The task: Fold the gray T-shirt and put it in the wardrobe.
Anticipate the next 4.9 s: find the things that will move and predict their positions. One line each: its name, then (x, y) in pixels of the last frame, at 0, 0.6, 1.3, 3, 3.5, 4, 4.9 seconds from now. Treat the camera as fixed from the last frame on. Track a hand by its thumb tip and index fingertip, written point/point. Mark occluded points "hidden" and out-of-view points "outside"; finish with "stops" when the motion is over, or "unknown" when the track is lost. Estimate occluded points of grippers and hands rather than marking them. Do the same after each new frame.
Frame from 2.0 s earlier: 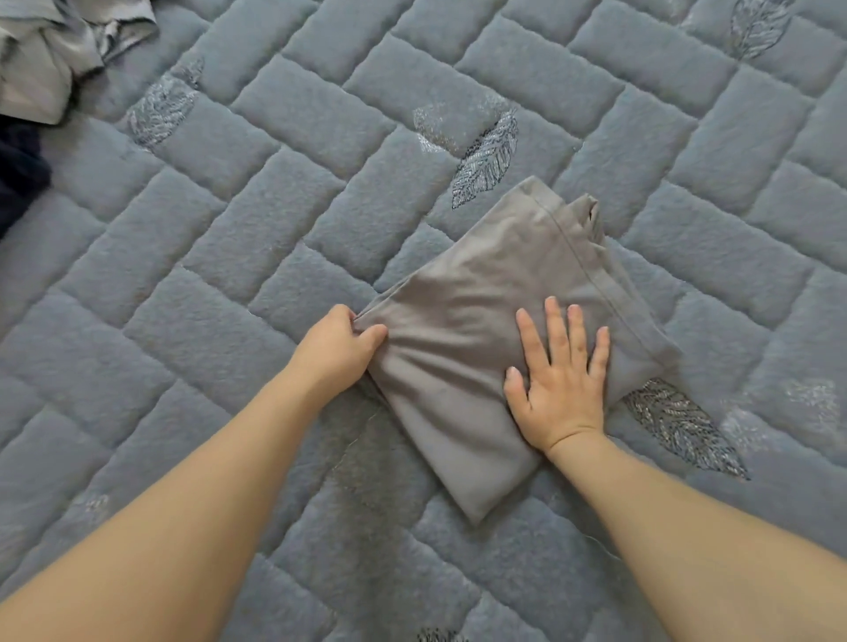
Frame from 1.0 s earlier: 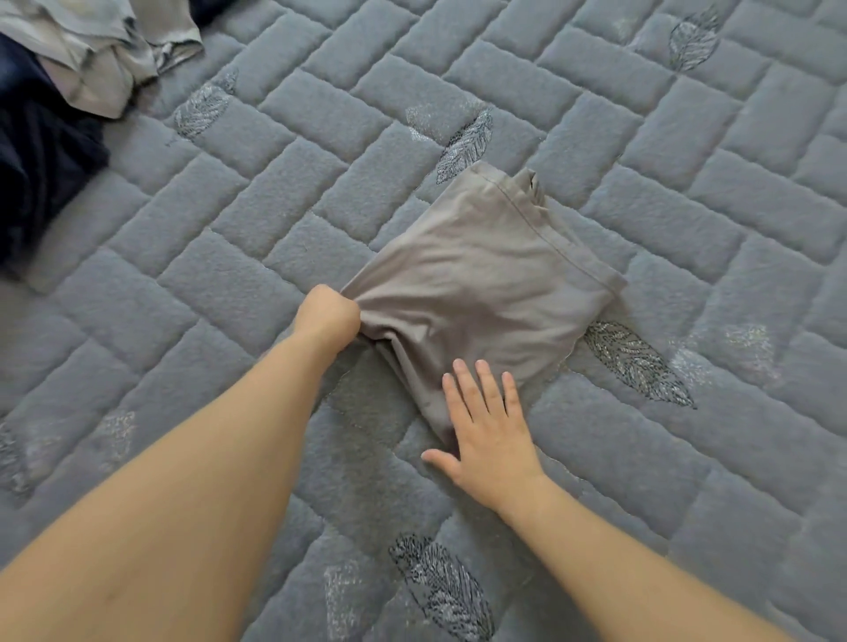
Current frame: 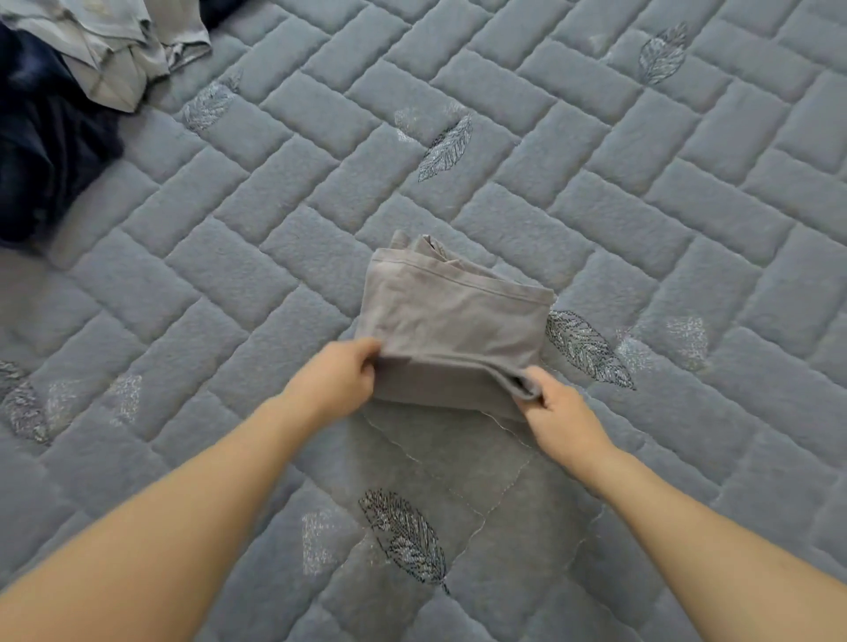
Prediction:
left hand: (366, 362)/(367, 367) (408, 242)/(382, 248) (405, 238)/(385, 250) unknown
right hand: (517, 396)/(518, 397) (531, 289)/(545, 308) (535, 288)/(536, 313) unknown

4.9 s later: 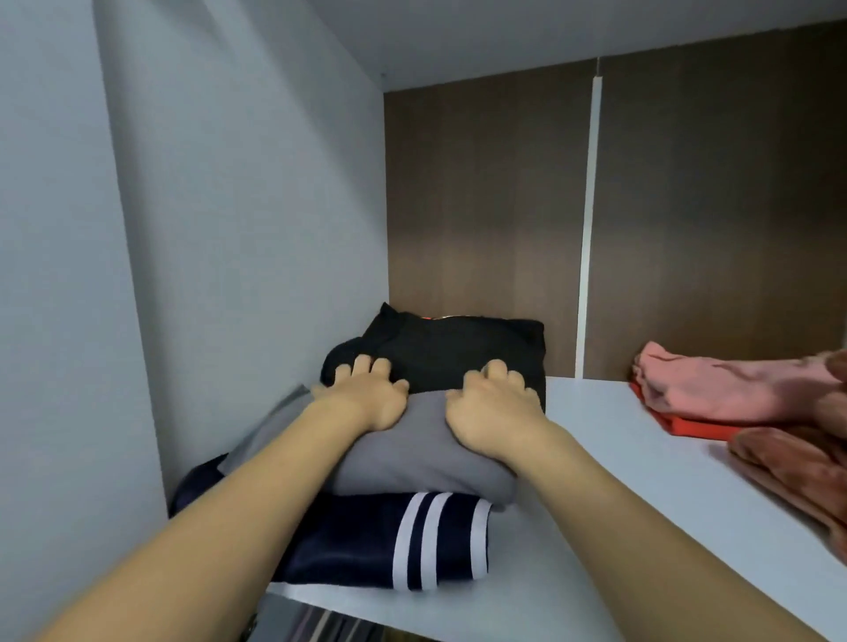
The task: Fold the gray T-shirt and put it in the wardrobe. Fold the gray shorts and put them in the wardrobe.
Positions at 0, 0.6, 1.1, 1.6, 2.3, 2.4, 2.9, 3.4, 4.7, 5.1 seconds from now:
gray T-shirt: (404, 447) (392, 446) (276, 559) (276, 559) hidden hidden hidden hidden hidden hidden
left hand: (402, 374)/(388, 361) (399, 382)/(385, 359) (530, 356)/(515, 308) unknown
right hand: (459, 389)/(471, 385) (449, 405)/(473, 378) (677, 436)/(679, 410) unknown

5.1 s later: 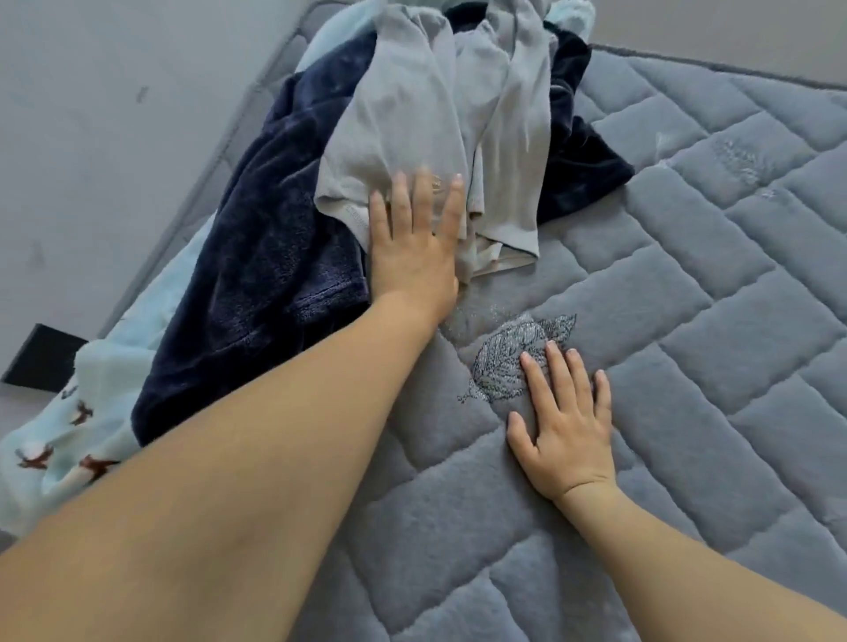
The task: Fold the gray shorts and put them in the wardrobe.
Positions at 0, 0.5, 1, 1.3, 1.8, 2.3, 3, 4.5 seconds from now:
light gray shorts: (443, 132) (470, 262) (472, 278) (463, 296) (517, 516) outside outside outside
left hand: (441, 261)/(446, 180) (426, 398)/(428, 397) (422, 481)/(430, 421) (428, 468)/(433, 412) (432, 634)/(421, 637) outside unknown
right hand: (516, 413)/(529, 357) (512, 404)/(552, 348) (509, 398)/(549, 343) (517, 366)/(519, 341) outside/(546, 626) outside outside outside

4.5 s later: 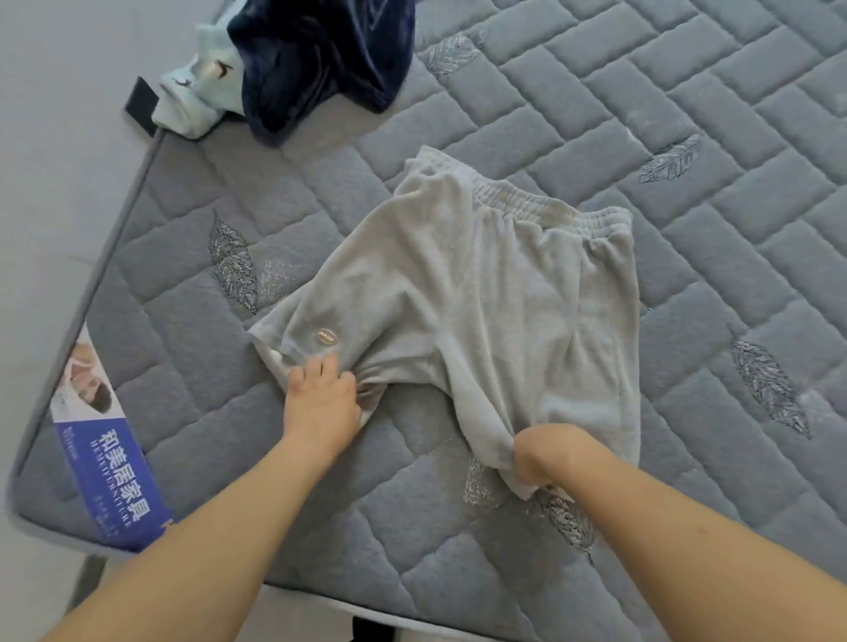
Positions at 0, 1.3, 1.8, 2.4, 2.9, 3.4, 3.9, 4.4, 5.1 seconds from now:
light gray shorts: (483, 311) (449, 324) (428, 321) (532, 330) (538, 346) (565, 351) (550, 353) (562, 460) (553, 372)
left hand: (355, 406)/(342, 391) (233, 320)/(224, 334) (304, 357)/(323, 361) (589, 424)/(596, 431) (623, 442)/(614, 400) (520, 336)/(491, 313) (494, 374)/(480, 368) (482, 502)/(483, 517) (509, 354)/(504, 306)
right hand: (535, 475)/(536, 463) (363, 469)/(375, 471) (359, 226)/(390, 223) (568, 221)/(556, 222) (584, 208)/(585, 203) (606, 266)/(631, 259) (593, 404)/(587, 408) (653, 521)/(636, 529) (582, 391)/(627, 313)

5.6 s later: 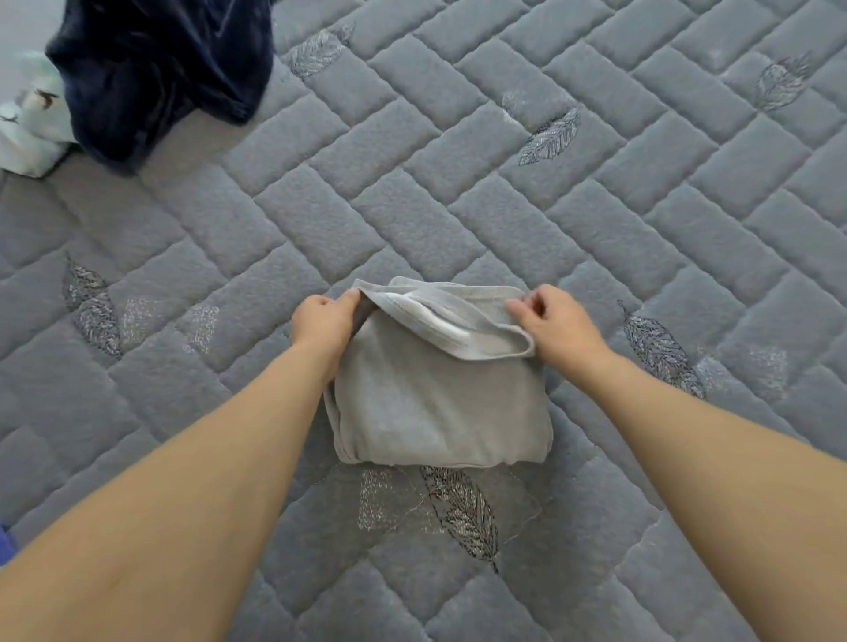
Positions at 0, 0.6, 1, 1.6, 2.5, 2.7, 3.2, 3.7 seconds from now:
light gray shorts: (439, 377) (439, 371) (441, 379) (435, 381) outside hidden hidden hidden
left hand: (359, 285)/(348, 309) (330, 262)/(330, 281) (399, 336)/(405, 295) (427, 341)/(426, 308) unknown
right hand: (508, 297)/(524, 317) (531, 297)/(531, 312) (504, 317)/(510, 308) (471, 370)/(480, 368) unknown

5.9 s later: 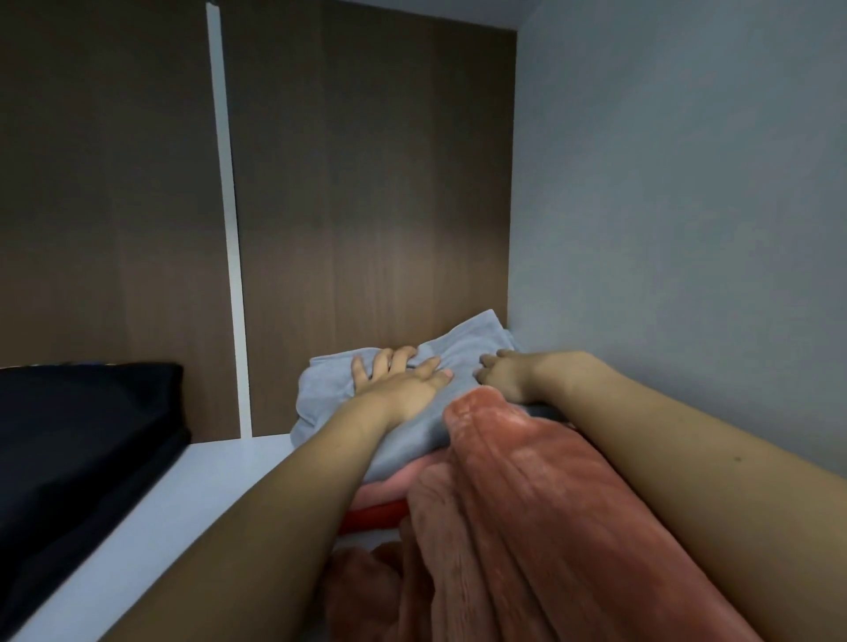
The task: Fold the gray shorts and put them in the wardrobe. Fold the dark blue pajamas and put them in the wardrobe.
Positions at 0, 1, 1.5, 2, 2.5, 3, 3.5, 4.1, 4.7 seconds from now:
left hand: (445, 369)/(437, 355) (437, 269)/(413, 236) unknown
right hand: (487, 379)/(490, 365) (549, 275)/(560, 203) unknown

